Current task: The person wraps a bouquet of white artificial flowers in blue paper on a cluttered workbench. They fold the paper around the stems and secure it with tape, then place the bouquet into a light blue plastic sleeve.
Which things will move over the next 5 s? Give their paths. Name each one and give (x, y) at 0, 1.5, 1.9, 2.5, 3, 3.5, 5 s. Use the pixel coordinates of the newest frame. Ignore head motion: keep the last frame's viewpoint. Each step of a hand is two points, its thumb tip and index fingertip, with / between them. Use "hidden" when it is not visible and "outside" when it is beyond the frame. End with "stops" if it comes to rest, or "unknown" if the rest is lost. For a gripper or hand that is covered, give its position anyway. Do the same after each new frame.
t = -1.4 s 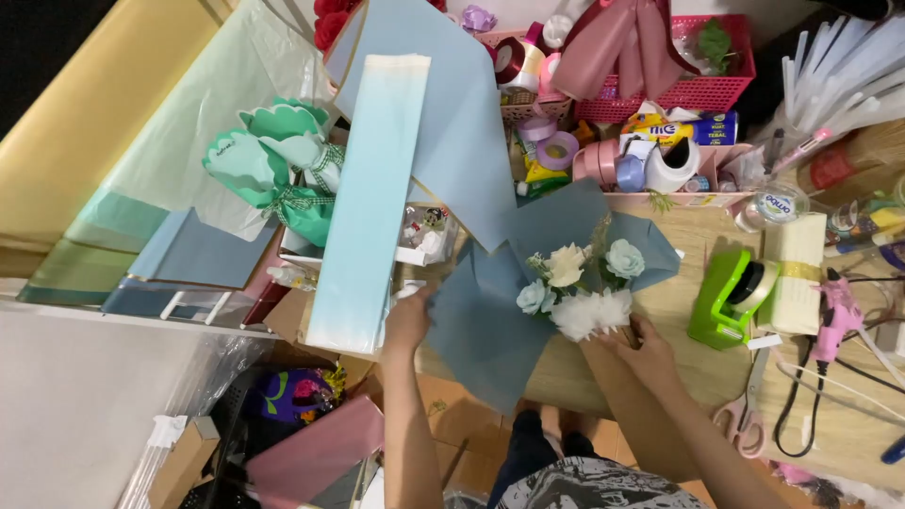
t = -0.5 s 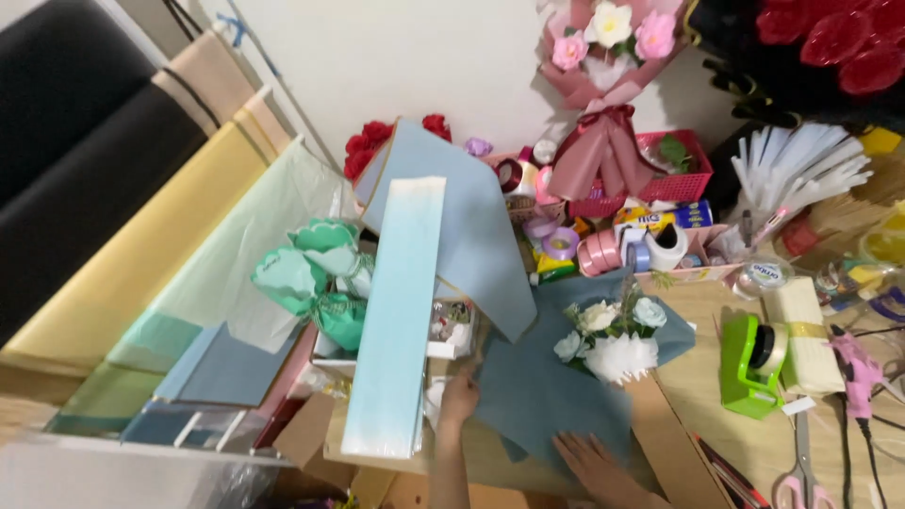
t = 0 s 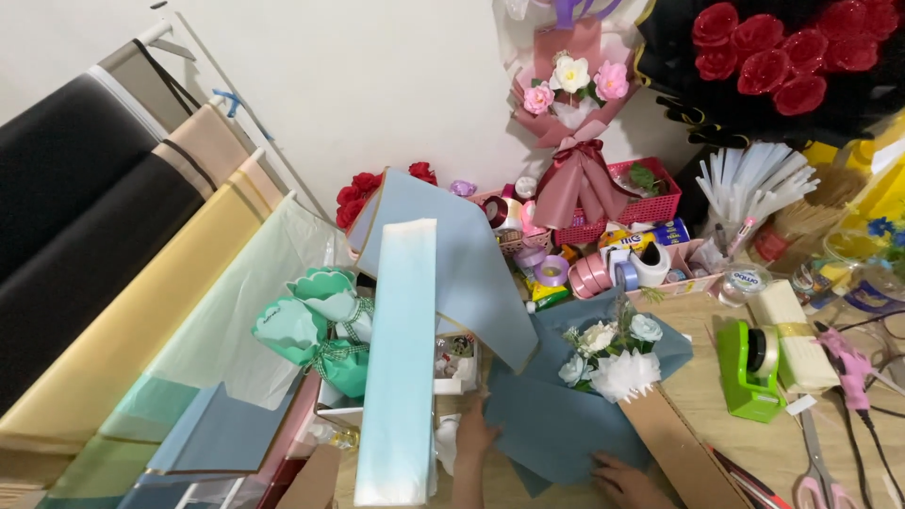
white and blue flower bouquet on cardboard: (625, 375) (625, 375) (625, 375) (625, 375) (625, 378) (710, 368) (721, 312)
dusty blue wrapping paper sheet: (559, 431) (559, 428) (559, 428) (557, 417) (551, 437) (560, 430) (590, 382)
stack of dusty blue paper sheets: (523, 379) (523, 379) (523, 379) (523, 379) (523, 379) (575, 343) (578, 364)
left hand: (501, 428)/(489, 393) (515, 420)/(478, 411) (530, 420)/(492, 420) (534, 391)/(501, 402) (516, 447)/(517, 434) (511, 434)/(516, 417) (569, 337)/(568, 334)
right hand: (597, 480)/(588, 475) (590, 476)/(598, 447) outside/(561, 483) outside/(560, 452) (634, 443)/(666, 389) (703, 445)/(756, 408) (697, 419)/(752, 382)

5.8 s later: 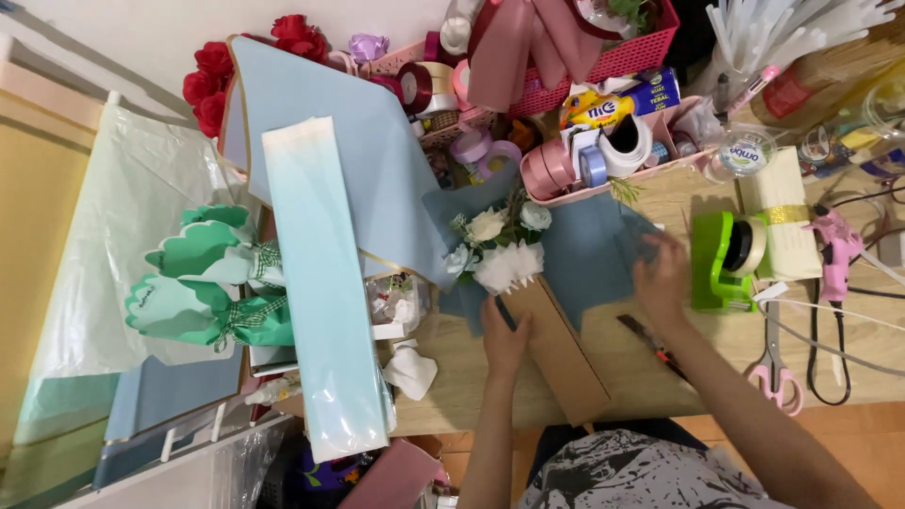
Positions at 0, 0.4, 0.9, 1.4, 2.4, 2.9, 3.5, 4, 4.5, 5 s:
white and blue flower bouquet on cardboard: (511, 269) (507, 276) (482, 355) stops
dusty blue wrapping paper sheet: (597, 252) (592, 249) (641, 248) (520, 267) (510, 285) (520, 287) (547, 343) (586, 387) (583, 382) (643, 376)
left hand: (530, 312)/(493, 290) (592, 365)/(572, 328) (622, 350)/(593, 308) (525, 326)/(501, 310) (538, 329)/(514, 306) (551, 344)/(539, 347) (564, 361)/(558, 336) (587, 381)/(577, 312) (593, 347)/(605, 354) (588, 327)/(673, 321)
right hand: (640, 259)/(647, 238) (638, 225)/(643, 216) (738, 268)/(755, 256) (577, 321)/(573, 295) (568, 328)/(566, 322) (564, 333)/(566, 324) (559, 337)/(548, 327) (603, 348)/(584, 290) (624, 348)/(607, 340) (677, 340)/(651, 304)

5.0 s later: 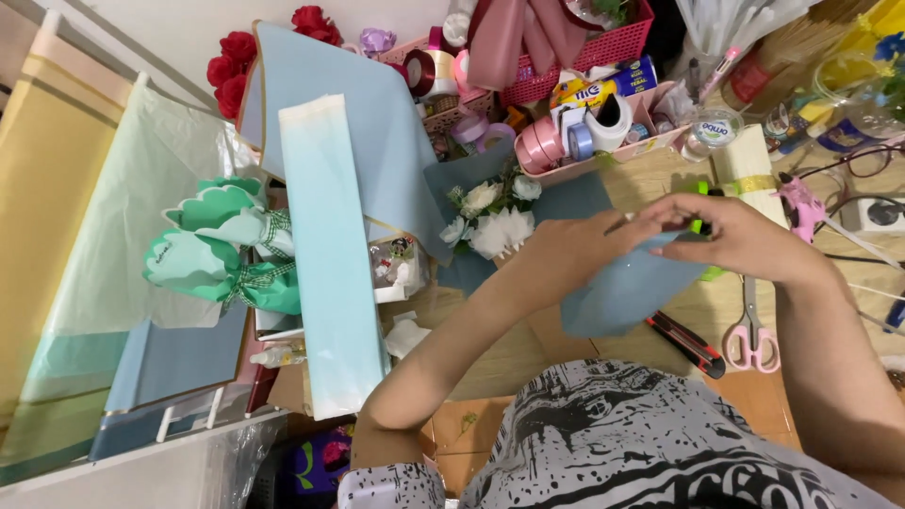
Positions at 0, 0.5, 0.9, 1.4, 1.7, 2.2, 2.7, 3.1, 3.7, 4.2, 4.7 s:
dusty blue wrapping paper sheet: (629, 287) (629, 234) (640, 246) (602, 291) (578, 278) (568, 207) (548, 206) (533, 213) (544, 206) stops
left hand: (579, 248)/(653, 224) (617, 249)/(581, 192) (622, 254)/(600, 196) (602, 272)/(582, 207) (575, 267)/(490, 188) (657, 288)/(656, 274) (598, 245)/(568, 232) (595, 249)/(561, 237) (604, 229)/(562, 222) (602, 233)/(540, 212) (608, 240)/(551, 219)
right hand: (659, 255)/(635, 225) (682, 227)/(689, 176) (681, 222)/(672, 213) (648, 240)/(622, 248) (626, 248)/(610, 256) (617, 205)/(627, 216) (616, 221)/(612, 224) (610, 215)/(608, 223) (619, 226)/(618, 229) (620, 225)/(617, 226) (626, 234)/(625, 238)

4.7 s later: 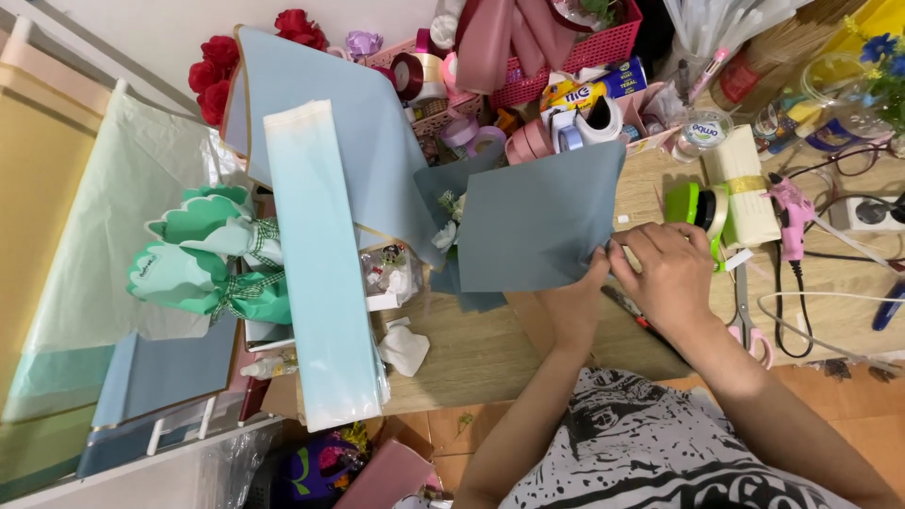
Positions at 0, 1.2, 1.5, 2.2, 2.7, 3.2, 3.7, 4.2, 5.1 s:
dusty blue wrapping paper sheet: (537, 222) (551, 218) (566, 210) (540, 225) (523, 255) (524, 259) (582, 324) (606, 376) (575, 370)
left hand: (603, 249)/(545, 227) (587, 251)/(535, 225) (578, 264)/(559, 254) (582, 269)/(547, 276) (546, 275)/(519, 270) (559, 291)/(509, 266) (607, 363)/(588, 270) (598, 408)/(588, 292) (605, 332)/(607, 336)
right hand: (621, 242)/(619, 247) (609, 240)/(611, 247) (611, 240)/(612, 240) (607, 264)/(590, 256) (587, 302)/(584, 302) (584, 320)/(567, 313) (610, 323)/(592, 280) (617, 351)/(598, 297) (618, 324)/(614, 322)

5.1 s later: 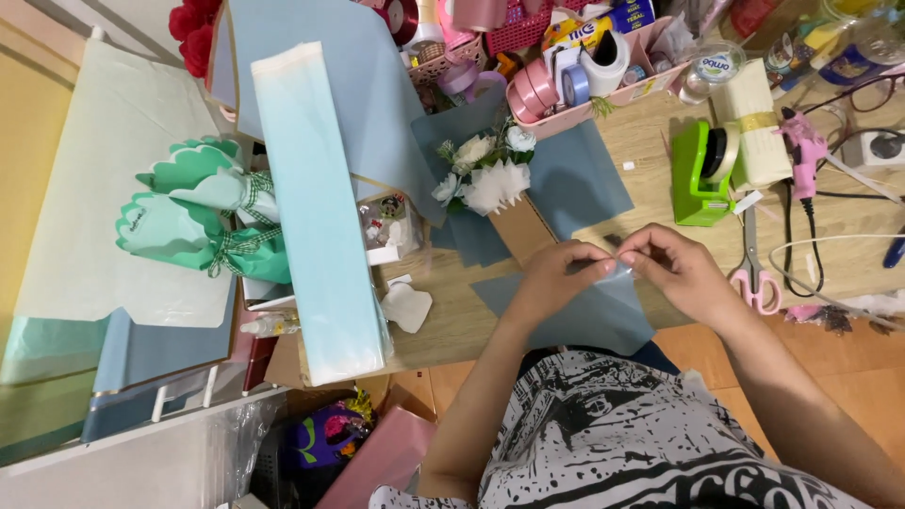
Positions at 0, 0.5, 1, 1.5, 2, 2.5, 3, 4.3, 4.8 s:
dusty blue wrapping paper sheet: (580, 311) (593, 296) (554, 249) (540, 252) stops
white scalloped paper piece: (406, 307) (406, 307) (406, 307) (406, 307) (406, 307) (406, 307) (408, 305) (457, 286) (455, 300)
small strip of tape: (619, 264) (659, 244) (690, 204) (614, 226) (541, 269) (506, 304) (422, 328) (455, 304) (438, 315)
left hand: (612, 263)/(614, 269) (604, 236)/(606, 237) (551, 191)/(548, 186) (598, 226)/(590, 201) (545, 279)/(540, 272) (508, 307)/(508, 299) (430, 321)/(429, 316) (463, 304)/(460, 304) (432, 322)/(437, 322)
right hand: (625, 258)/(621, 257) (663, 236)/(659, 235) (694, 216)/(692, 189) (616, 218)/(614, 219) (543, 260)/(541, 259) (509, 299)/(501, 290) (476, 309)/(479, 304) (492, 312)/(459, 300) (480, 321)/(463, 309)

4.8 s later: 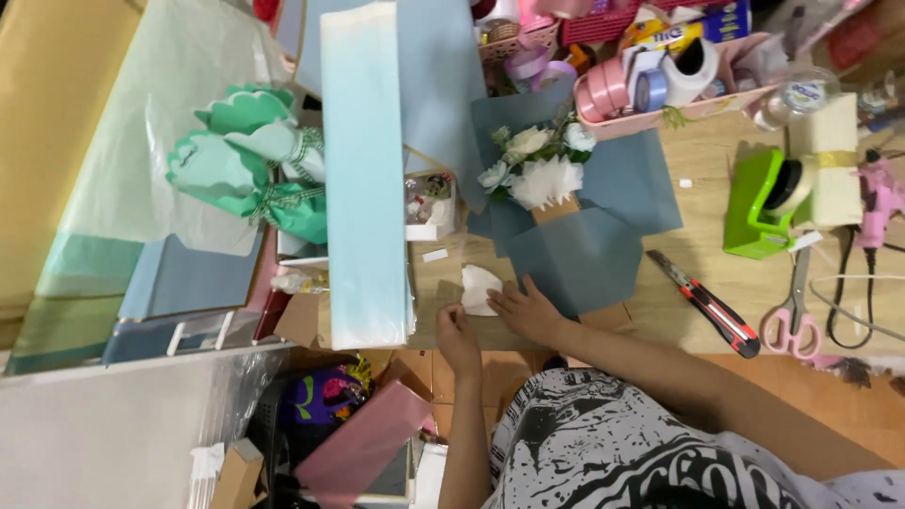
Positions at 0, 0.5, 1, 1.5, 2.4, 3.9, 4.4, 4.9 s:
dusty blue wrapping paper sheet: (577, 262) (577, 262) (577, 262) (577, 262) (577, 262) (577, 262) (627, 210) (647, 173)
white scalloped paper piece: (481, 290) (485, 288) (488, 291) (489, 287) (489, 287) (504, 278) (501, 289) (501, 289)
small strip of tape: (464, 303) (464, 287) (467, 301) (521, 315) (724, 248) (718, 199) stops
left hand: (457, 308)/(461, 309) (449, 291)/(446, 290) (453, 297)/(451, 292) (518, 300)/(513, 298) (725, 248)/(715, 236) (519, 271)/(522, 267) (692, 287)/(624, 244) (624, 249)/(619, 226)
right hand: (503, 315)/(488, 301) (506, 322)/(494, 301) (503, 282)/(500, 271) (523, 304)/(521, 294) (737, 244)/(736, 235) (667, 289)/(656, 290) (675, 239)/(677, 243) (689, 269)/(677, 248)

